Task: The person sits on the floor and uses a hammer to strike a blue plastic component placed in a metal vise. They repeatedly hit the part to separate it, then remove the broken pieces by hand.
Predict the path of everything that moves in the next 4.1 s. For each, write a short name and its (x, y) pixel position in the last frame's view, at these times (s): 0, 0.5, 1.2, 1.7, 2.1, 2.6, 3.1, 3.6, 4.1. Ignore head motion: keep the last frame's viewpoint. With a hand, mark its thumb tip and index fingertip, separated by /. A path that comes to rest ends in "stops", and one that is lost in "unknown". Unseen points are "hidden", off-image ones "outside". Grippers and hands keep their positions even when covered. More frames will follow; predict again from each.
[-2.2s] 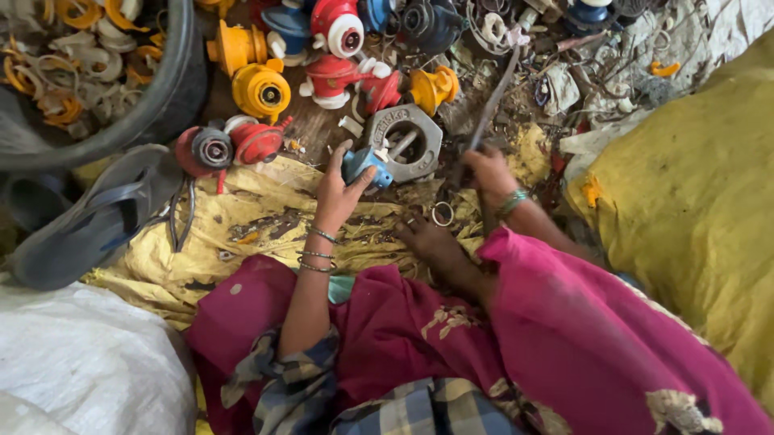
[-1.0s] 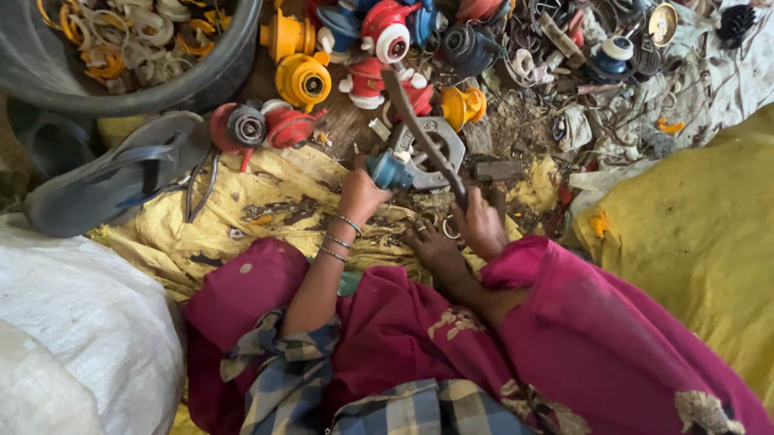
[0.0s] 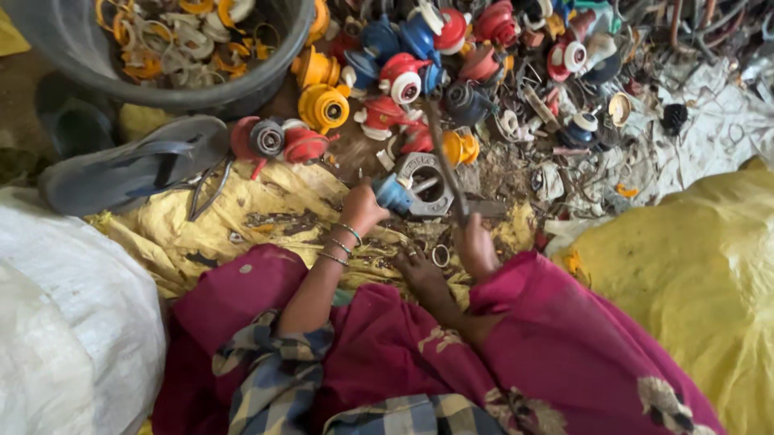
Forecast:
blue gas regulator: (392, 193) (390, 193) (391, 196) (386, 197) (383, 200) (391, 192) (388, 182) (416, 208) (431, 210)
long metal blade tool: (445, 166) (438, 176) (441, 170) (458, 167) (449, 229) (525, 174) (519, 185) stops
left hand: (396, 208)/(381, 184) (396, 209)/(381, 185) (393, 210)/(373, 187) (390, 209)/(375, 186) (388, 212)/(374, 181) (401, 211)/(390, 167) (401, 208)/(382, 161) (389, 197)/(414, 192) (415, 205)/(417, 187)
right hand: (448, 209)/(457, 191) (438, 213)/(454, 196) (398, 265)/(387, 241) (391, 265)/(380, 242) (392, 267)/(382, 245) (396, 273)/(386, 249) (403, 288)/(395, 259) (434, 245)/(435, 208) (431, 231)/(448, 212)

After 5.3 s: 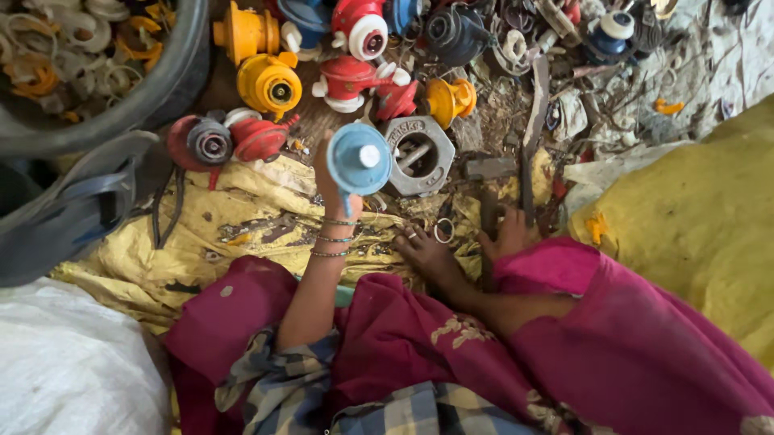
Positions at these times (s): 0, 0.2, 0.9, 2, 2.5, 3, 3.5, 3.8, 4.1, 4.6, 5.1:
blue gas regulator: (359, 161) (386, 166) (396, 166) (398, 137) (402, 144) (403, 143) (386, 143) (401, 139) stops
hammer with wooden handle: (489, 185) (490, 186) (490, 180) (444, 152) (562, 177) (747, 138) (556, 112) (618, 142) (610, 157) (526, 124) (470, 137)
left hand: (341, 142)/(344, 135) (366, 137)/(359, 144) (368, 130)/(368, 146) (361, 103)/(366, 129) (367, 109)/(370, 131) (370, 110)/(372, 131) (352, 106)/(354, 116) (372, 109)/(369, 120) stops
right hand: (478, 227)/(503, 198) (453, 235)/(467, 206) (479, 201)/(486, 188) (468, 171)/(479, 154) (495, 174)/(504, 159) (567, 158)/(571, 148) (525, 156)/(549, 134) (544, 164)/(586, 127) (543, 175)/(573, 142) (508, 165)/(533, 141) (471, 178)/(491, 149)

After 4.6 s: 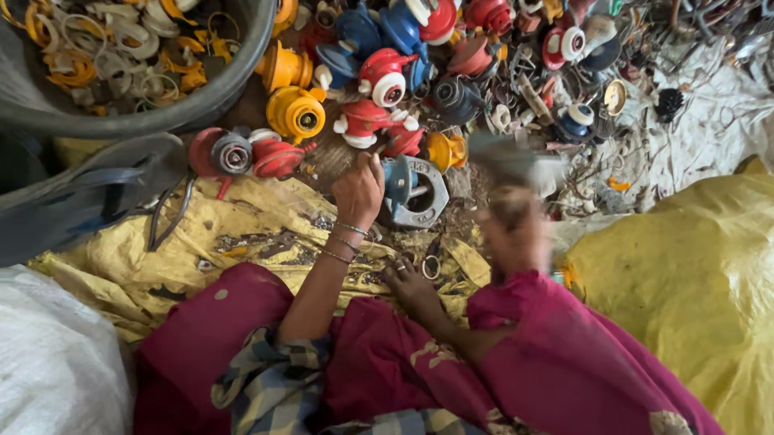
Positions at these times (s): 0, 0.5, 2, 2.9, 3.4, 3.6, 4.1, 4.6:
hammer with wooden handle: (514, 179) (462, 186) (448, 198) (470, 196) (700, 234) (479, 217) (706, 248) (464, 196)
left hand: (377, 153)/(371, 164) (373, 156)/(367, 161) (380, 169)/(374, 167) (378, 169)/(368, 174) (370, 174)/(363, 176) stops
right hand: (489, 216)/(511, 198) (454, 225)/(473, 202) (453, 231)/(471, 207) (464, 235)/(484, 210) (583, 232)/(586, 224) (460, 236)/(475, 219) (557, 235)/(574, 208) (461, 237)/(481, 207)

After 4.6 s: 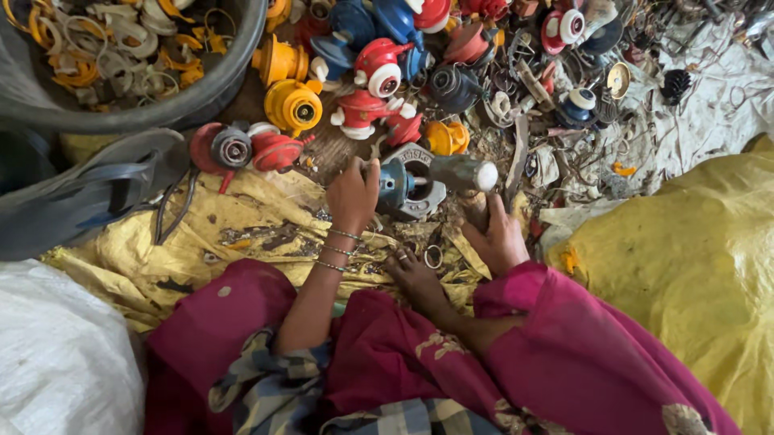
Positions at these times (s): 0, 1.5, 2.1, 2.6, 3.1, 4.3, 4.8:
hammer with wooden handle: (466, 184) (694, 214) (450, 196) (491, 189) (438, 199) (458, 194) (719, 225)
left hand: (374, 162)/(365, 170) (374, 170)/(368, 173) (361, 161)/(354, 168) (378, 175)/(372, 181) (380, 172)/(373, 178) (358, 161)/(356, 162) (375, 167)/(368, 178)
right hand: (464, 225)/(484, 194) (536, 215)/(555, 184) (450, 237)/(470, 208) (477, 224)/(497, 202) (447, 231)/(457, 213) (455, 231)/(475, 205) (506, 219)/(496, 203)

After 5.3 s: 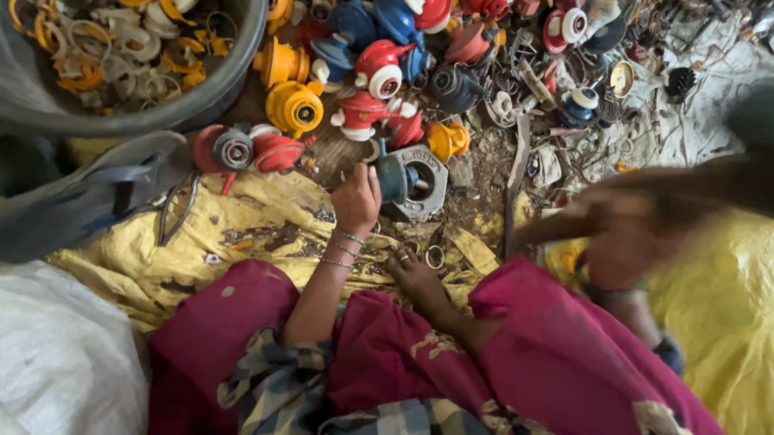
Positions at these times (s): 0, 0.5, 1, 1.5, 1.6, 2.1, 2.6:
blue gas regulator: (393, 178) (394, 179) (389, 177) (372, 176) (371, 172) (361, 168) (373, 226)
hammer with wooden handle: (720, 181) (536, 148) (459, 179) (476, 182) (479, 188) (483, 212) (484, 207)
left hand: (376, 162)/(369, 171) (378, 163)/(371, 170) (371, 161)/(365, 163) (353, 160)/(358, 164) (349, 158)/(360, 174) (340, 161)/(351, 175) (372, 194)/(361, 212)
right hand: (590, 207)/(611, 180) (506, 205)/(516, 191) (457, 218)/(477, 186) (466, 219)/(480, 212) (468, 219)/(477, 214) (475, 230)/(492, 224) (417, 206)/(417, 187)

